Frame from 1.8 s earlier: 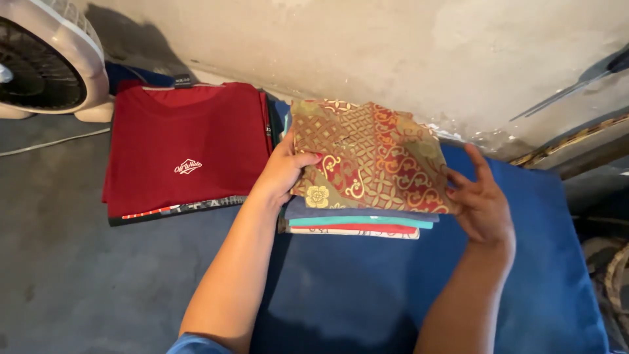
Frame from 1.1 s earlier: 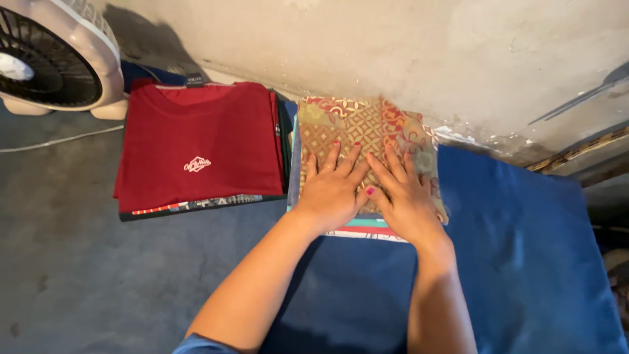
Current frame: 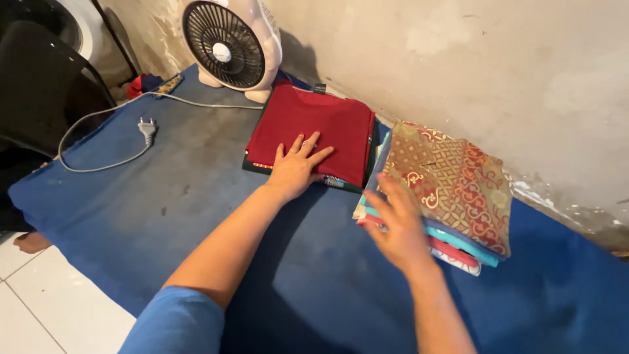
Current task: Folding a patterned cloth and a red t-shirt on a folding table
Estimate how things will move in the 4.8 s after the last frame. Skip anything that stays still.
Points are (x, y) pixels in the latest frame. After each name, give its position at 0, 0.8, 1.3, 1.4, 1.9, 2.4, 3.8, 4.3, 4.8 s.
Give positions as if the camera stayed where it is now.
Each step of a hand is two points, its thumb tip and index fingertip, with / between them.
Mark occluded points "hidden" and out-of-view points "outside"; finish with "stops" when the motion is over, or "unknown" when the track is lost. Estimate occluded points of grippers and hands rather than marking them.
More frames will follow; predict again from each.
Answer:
red t-shirt: (313, 133) (291, 203) (216, 226) (208, 232) (196, 262) (208, 258) (255, 283) (255, 273) (257, 278)
left hand: (320, 179)/(331, 150) (286, 245)/(285, 212) (217, 184)/(258, 182) (204, 186)/(245, 184) (156, 179)/(197, 175) (139, 202)/(149, 182) (168, 232)/(151, 205) (260, 259)/(267, 229) (262, 258)/(268, 229)
right hand: (360, 220)/(364, 191) (351, 200)/(341, 201) (273, 291)/(220, 261) (241, 303)/(201, 276) (172, 245)/(187, 236) (188, 237)/(199, 237) (394, 342)/(415, 323) (290, 260)/(302, 235) (335, 259)/(326, 249)

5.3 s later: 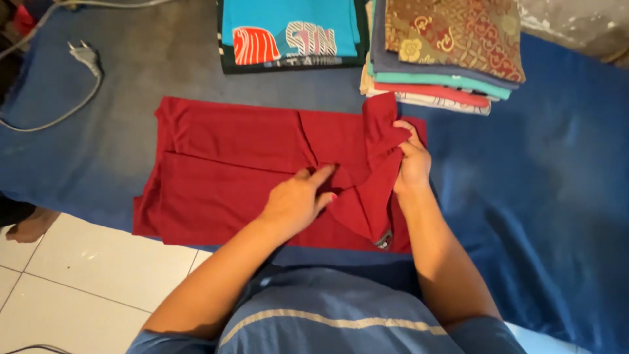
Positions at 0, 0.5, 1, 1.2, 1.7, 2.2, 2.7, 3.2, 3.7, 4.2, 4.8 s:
red t-shirt: (285, 177) (287, 175) (305, 175) (349, 173) (318, 178) (325, 172) (322, 177) (336, 168) (356, 173) (331, 170) (333, 170)
left hand: (331, 196)/(331, 168) (351, 215)/(347, 193) (463, 199)/(468, 185) (562, 238)/(600, 187) (430, 187)/(437, 157) (428, 185)/(433, 146) (431, 188)/(432, 154) (426, 186)/(430, 154) (433, 190)/(437, 162) (422, 179)/(425, 166) (416, 168)/(414, 167)
right hand: (394, 141)/(396, 125) (384, 140)/(384, 125) (432, 127)/(432, 112) (557, 145)/(554, 124) (501, 180)/(516, 181) (493, 174)/(508, 180) (509, 160)/(537, 149) (499, 135)/(515, 136) (482, 151)/(500, 128) (491, 192)/(506, 174) (501, 173)/(498, 167)

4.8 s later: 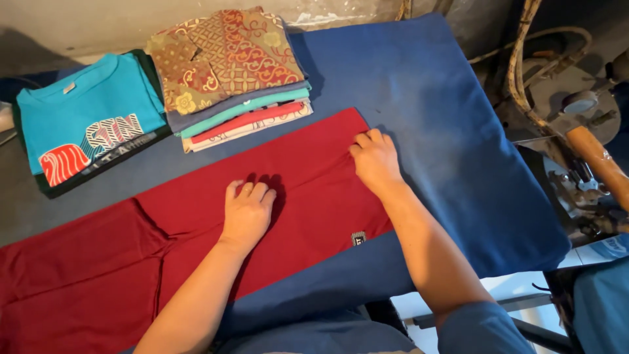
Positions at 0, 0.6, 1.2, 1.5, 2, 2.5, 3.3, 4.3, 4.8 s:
red t-shirt: (192, 238) (190, 237) (190, 240) (190, 239) (190, 241) (194, 238) (196, 237) (214, 236) (222, 235)
left hand: (272, 195)/(271, 195) (269, 196)/(269, 183) (277, 210)/(276, 185) (277, 215)/(276, 188) (276, 211)/(268, 175) (276, 213)/(270, 180) (277, 210)/(270, 178) (188, 198)/(173, 178) (183, 205)/(169, 184)
right hand: (359, 157)/(354, 153) (353, 149)/(345, 133) (341, 155)/(347, 122) (316, 170)/(314, 144) (301, 161)/(299, 133) (346, 132)/(362, 116) (365, 182)/(379, 158) (292, 156)/(305, 129) (184, 212)/(175, 189)

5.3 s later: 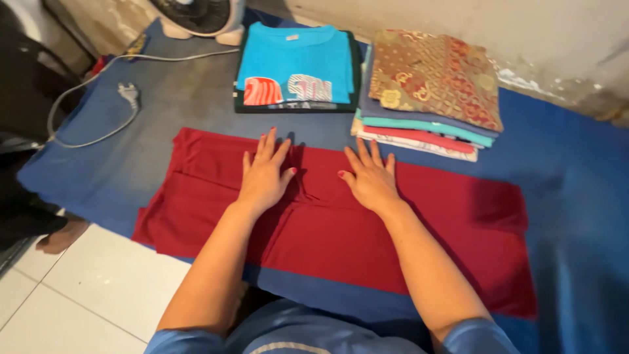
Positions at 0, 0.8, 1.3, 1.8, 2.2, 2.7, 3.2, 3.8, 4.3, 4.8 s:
red t-shirt: (339, 214) (333, 210) (341, 205) (341, 203) (344, 195) (344, 205) (335, 210) (339, 211) (334, 213) (337, 222)
left hand: (293, 171)/(287, 143) (235, 156)/(219, 136) (215, 160)/(212, 141) (181, 169)/(166, 150) (195, 210)/(188, 186) (198, 213)/(185, 187) (203, 203)/(202, 183) (251, 189)/(248, 166) (254, 189)/(253, 168) (304, 172)/(303, 152)
right hand: (343, 173)/(347, 150) (328, 175)/(328, 152) (241, 181)/(232, 159) (262, 151)/(270, 128) (193, 173)/(184, 151) (194, 158)/(194, 134) (203, 254)/(208, 219) (255, 215)/(251, 179) (275, 265)/(258, 234) (311, 185)/(311, 163)

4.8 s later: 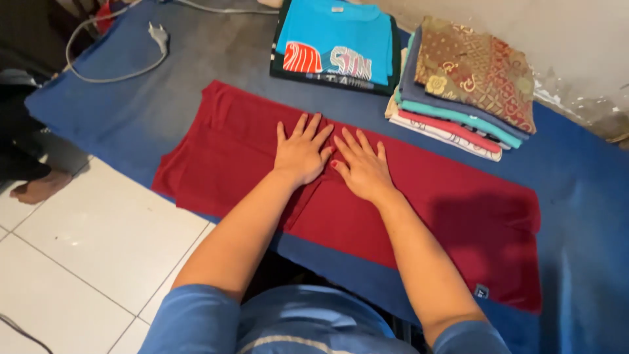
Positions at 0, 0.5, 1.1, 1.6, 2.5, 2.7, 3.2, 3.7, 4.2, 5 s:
red t-shirt: (356, 202) (357, 190) (360, 175) (357, 190) (360, 191) (360, 188) (356, 165) (359, 175) (359, 187) (359, 192)
left hand: (331, 147)/(330, 127) (306, 129)/(303, 105) (227, 86)/(216, 69) (249, 155)/(248, 130) (254, 173)/(248, 146) (227, 128)/(213, 103) (223, 136)/(247, 130) (274, 128)/(282, 117) (282, 119)/(281, 85) (252, 117)/(243, 99)
right hand: (335, 162)/(335, 140) (349, 140)/(356, 115) (270, 147)/(269, 120) (253, 174)/(242, 141) (349, 127)/(350, 117) (325, 127)/(333, 120) (295, 181)/(290, 173) (300, 153)/(289, 132) (329, 127)/(335, 98) (401, 160)/(401, 139)

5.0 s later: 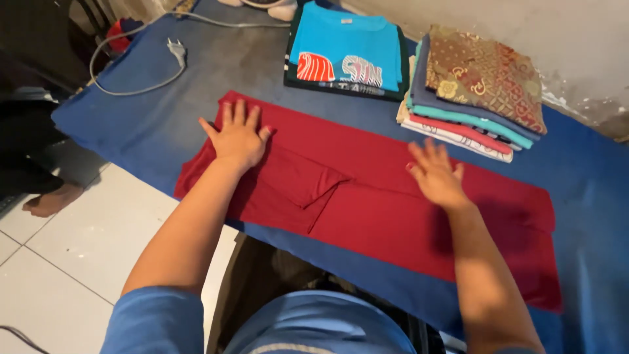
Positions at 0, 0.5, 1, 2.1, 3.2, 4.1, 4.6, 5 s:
red t-shirt: (371, 197) (379, 197) (381, 199) (360, 194) (361, 192) (346, 190) (343, 188) (311, 180)
left hand: (266, 126)/(257, 108) (234, 170)/(246, 151) (256, 104)/(253, 82) (242, 128)/(227, 115) (418, 188)/(424, 162) (435, 211)/(440, 200) (431, 161)/(432, 149) (306, 120)/(338, 125)
right hand: (412, 165)/(411, 145) (307, 204)/(301, 192) (339, 126)/(340, 121) (344, 160)/(349, 135) (436, 189)/(443, 168) (508, 218)/(534, 227) (475, 169)/(479, 158) (380, 151)/(382, 131)

